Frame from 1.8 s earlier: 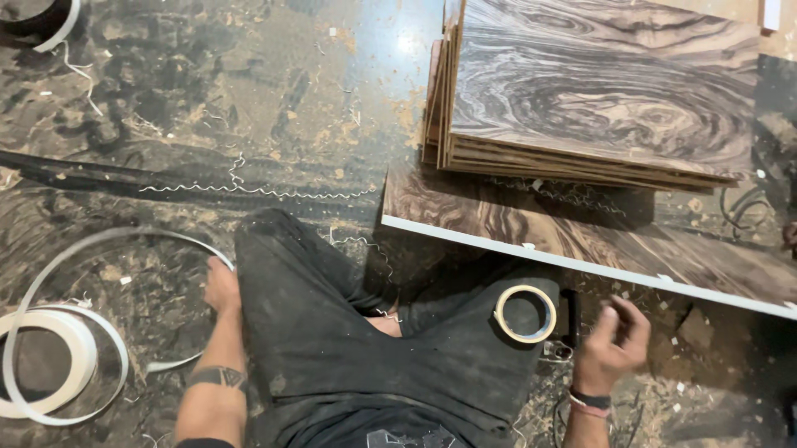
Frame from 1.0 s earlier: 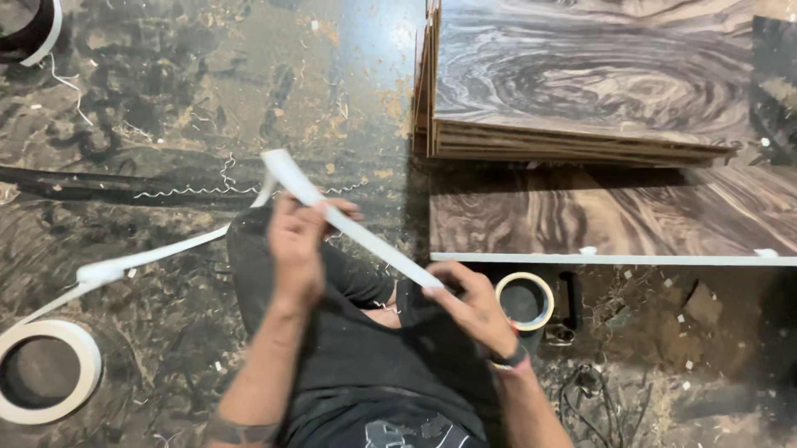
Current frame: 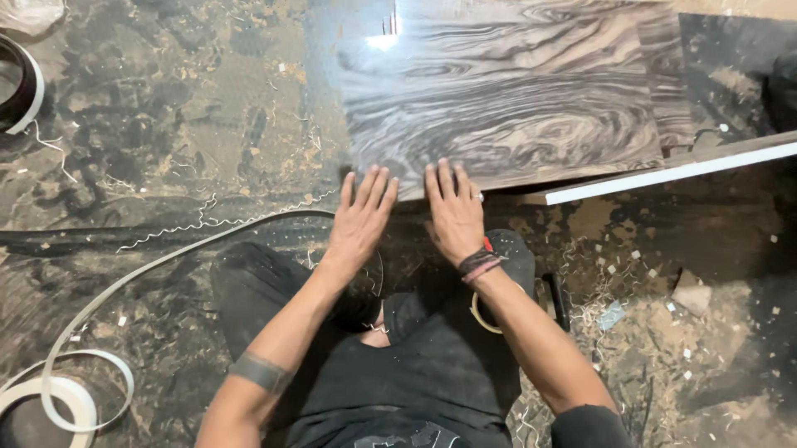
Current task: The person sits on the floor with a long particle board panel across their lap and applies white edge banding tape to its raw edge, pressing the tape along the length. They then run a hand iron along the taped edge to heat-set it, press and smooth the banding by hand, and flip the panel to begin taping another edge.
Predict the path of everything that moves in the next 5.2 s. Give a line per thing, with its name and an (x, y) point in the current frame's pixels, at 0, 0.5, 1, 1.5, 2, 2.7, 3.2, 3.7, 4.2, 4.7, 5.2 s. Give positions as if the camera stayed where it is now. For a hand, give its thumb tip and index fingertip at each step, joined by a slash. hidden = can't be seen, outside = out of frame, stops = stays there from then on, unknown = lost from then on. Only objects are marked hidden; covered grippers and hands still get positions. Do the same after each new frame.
wood-grain particle board panel: (498, 100) (496, 116) (498, 120) (471, 153) (455, 162) (513, 232) (514, 232) (513, 231) (510, 236) (509, 237) (503, 240)
left hand: (377, 211)/(391, 178) (339, 207)/(366, 156) (313, 173)/(349, 135) (312, 167)/(289, 141) (307, 162)/(320, 180) (278, 238)/(289, 208) (288, 236)/(304, 205) (290, 237)/(305, 204) (289, 240)/(302, 206) (288, 245)/(309, 215) (289, 244)/(311, 219)
right hand: (430, 223)/(431, 166) (521, 170)/(493, 135) (511, 159)/(487, 131) (468, 212)/(459, 187) (621, 125)/(619, 133) (734, 235)/(715, 193) (736, 233)/(716, 188) (745, 241)/(722, 193) (744, 240)/(721, 195) (738, 241)/(695, 226) (717, 234)/(693, 228)

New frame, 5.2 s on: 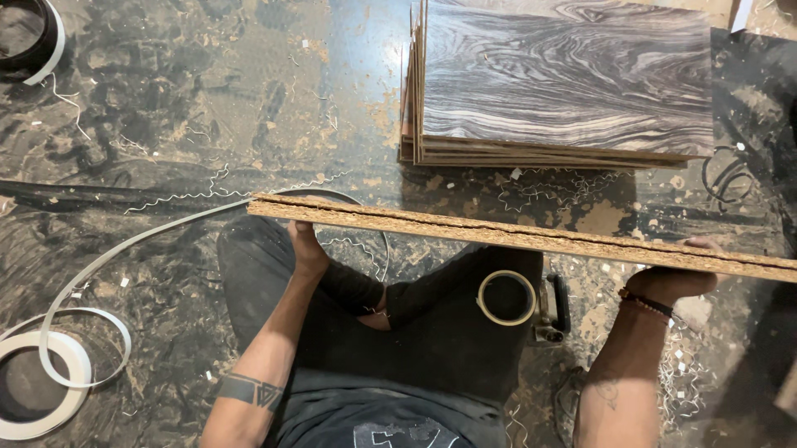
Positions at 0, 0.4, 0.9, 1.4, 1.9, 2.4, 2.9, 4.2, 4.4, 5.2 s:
wood-grain particle board panel: (513, 236) (511, 236) (513, 241) (506, 199) (462, 193) (472, 189) (472, 189) (482, 151) (462, 228) (476, 199)
left hand: (301, 219)/(323, 198) (297, 222)/(321, 198) (299, 214)/(322, 197) (325, 151)/(313, 121) (294, 130)/(304, 136) (293, 127)/(303, 141) (294, 123)/(306, 137) (263, 104)/(258, 88) (256, 137)/(258, 101) (325, 144)/(333, 155)
right hand: (726, 250)/(702, 242) (737, 256)/(705, 242) (731, 259)/(707, 246) (739, 260)/(720, 198) (642, 223)/(643, 197) (655, 206)/(647, 188) (650, 209)/(644, 192) (675, 229)/(683, 201) (690, 241)/(679, 202) (640, 220)/(610, 222)

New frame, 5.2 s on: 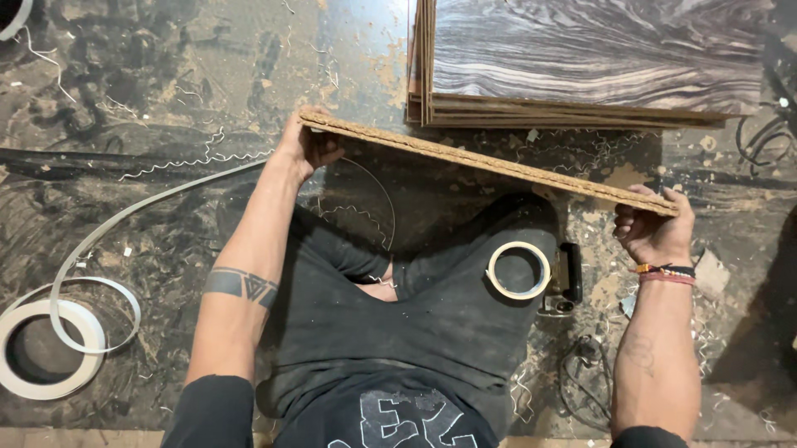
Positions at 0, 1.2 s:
wood-grain particle board panel: (488, 163) (417, 187)
left hand: (323, 103)/(332, 114) (469, 248)/(483, 235)
right hand: (667, 184)/(632, 186) (491, 310)/(506, 280)

